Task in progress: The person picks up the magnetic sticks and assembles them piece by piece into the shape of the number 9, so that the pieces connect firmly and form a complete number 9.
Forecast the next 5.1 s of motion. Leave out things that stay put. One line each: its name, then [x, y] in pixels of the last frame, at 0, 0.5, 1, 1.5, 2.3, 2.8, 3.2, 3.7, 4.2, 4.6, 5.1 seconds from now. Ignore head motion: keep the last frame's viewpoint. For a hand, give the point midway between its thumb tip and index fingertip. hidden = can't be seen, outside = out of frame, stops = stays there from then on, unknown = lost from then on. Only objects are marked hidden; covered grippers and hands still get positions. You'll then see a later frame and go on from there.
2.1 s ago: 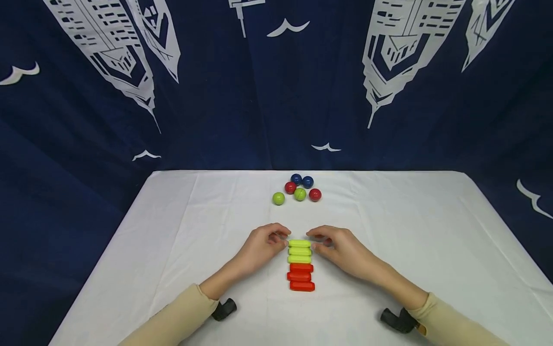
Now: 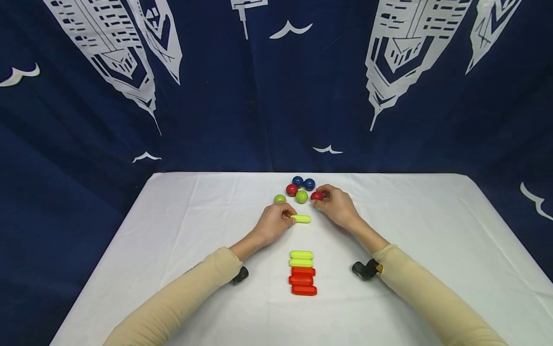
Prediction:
yellow-green magnetic stick: [302, 255] [302, 255] [302, 255] [302, 255] [302, 255] [303, 254] [289, 233] [283, 229] stops
red magnetic ball: [317, 197] [317, 215] stops
green magnetic ball: [280, 200] [280, 200] [280, 200] [284, 213] stops
left hand: [301, 218] [301, 218] [291, 199] [293, 212] [302, 236] [310, 254] [296, 235] [289, 226] [282, 213] [289, 193] [299, 190]
right hand: [321, 197] [320, 218] stops

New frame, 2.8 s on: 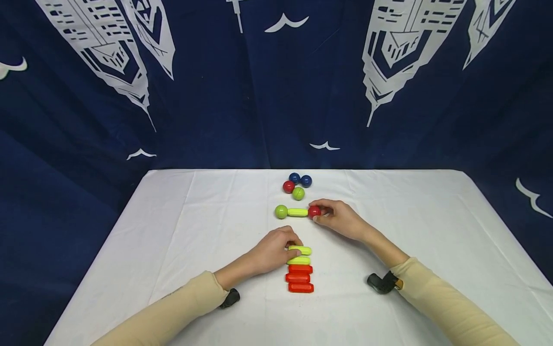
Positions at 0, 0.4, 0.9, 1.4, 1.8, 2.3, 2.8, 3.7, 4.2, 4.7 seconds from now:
yellow-green magnetic stick: [300, 251] [286, 230] [279, 226] stops
red magnetic ball: [289, 186] [289, 186] [289, 186] [289, 186] [289, 186] [288, 187] [275, 190] [273, 243] stops
left hand: [307, 251] [292, 232] [285, 224] [279, 210] [286, 190] [296, 187] [282, 191] [282, 245] stops

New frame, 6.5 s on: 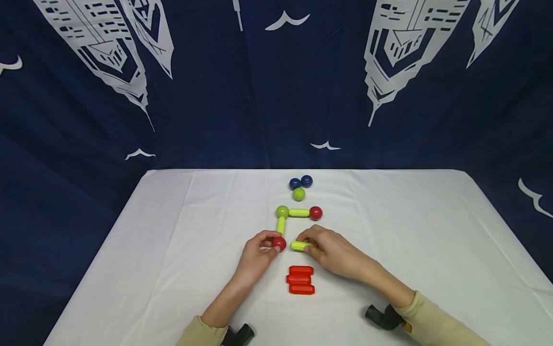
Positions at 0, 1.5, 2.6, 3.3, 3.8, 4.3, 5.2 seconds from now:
red magnetic stick: [302, 270] [306, 262] [316, 227] stops
green magnetic ball: [299, 194] [299, 194] [299, 194] [299, 194] [299, 194] [298, 193] [318, 212]
right hand: [307, 248] [310, 262] [324, 223] [332, 215] [318, 196] [305, 192] [325, 213]

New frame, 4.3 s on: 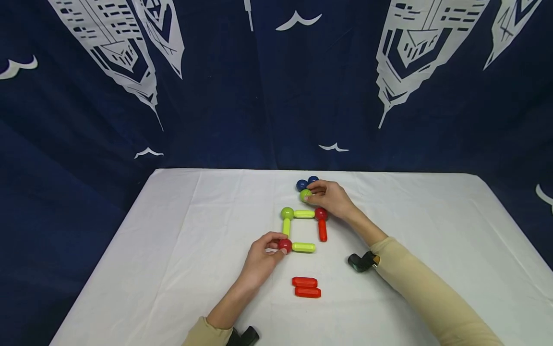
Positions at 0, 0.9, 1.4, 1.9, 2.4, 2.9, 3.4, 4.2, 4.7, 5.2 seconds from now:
red magnetic stick: [305, 283] [305, 283] [305, 283] [305, 283] [305, 283] [305, 283] [305, 283] [305, 282] [325, 274] [326, 266]
green magnetic ball: [306, 195] [326, 214] [326, 245] stops
right hand: [312, 194] [333, 215] [332, 247] [333, 240] [328, 230] [328, 230] [331, 233] [310, 281] [328, 272] [332, 265]

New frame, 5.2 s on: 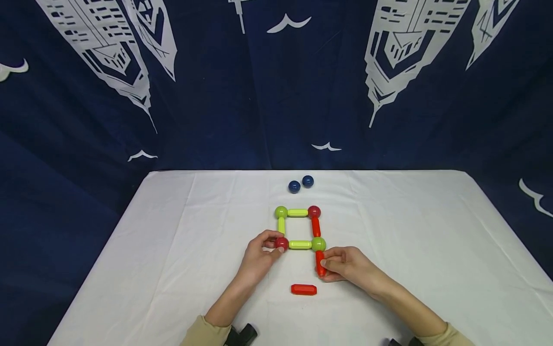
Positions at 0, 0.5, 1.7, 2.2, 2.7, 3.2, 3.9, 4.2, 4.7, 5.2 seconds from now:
blue magnetic ball: [308, 181] [308, 181] [308, 181] [310, 182] [320, 195] [337, 247] [330, 282] stops
left hand: [290, 243] [290, 242] [290, 242] [289, 242] [289, 242] [290, 242] [291, 240] [291, 239] [292, 250] [307, 292]
right hand: [327, 262] [333, 259] [318, 183] [314, 184] [324, 196] [340, 250] [330, 284] [327, 283] stops

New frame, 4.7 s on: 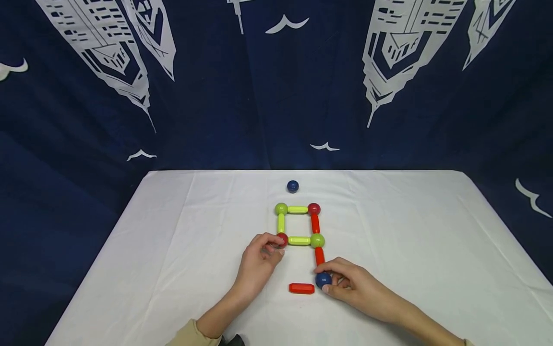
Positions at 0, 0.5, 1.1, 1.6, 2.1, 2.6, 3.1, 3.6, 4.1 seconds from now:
blue magnetic ball: [293, 186] [293, 186] [293, 186] [293, 186] [293, 186] [293, 186] [293, 186] [282, 182] [260, 201]
left hand: [290, 249] [305, 290] [305, 283] [285, 252] [272, 209] [287, 188] [301, 184] [289, 183] [267, 202]

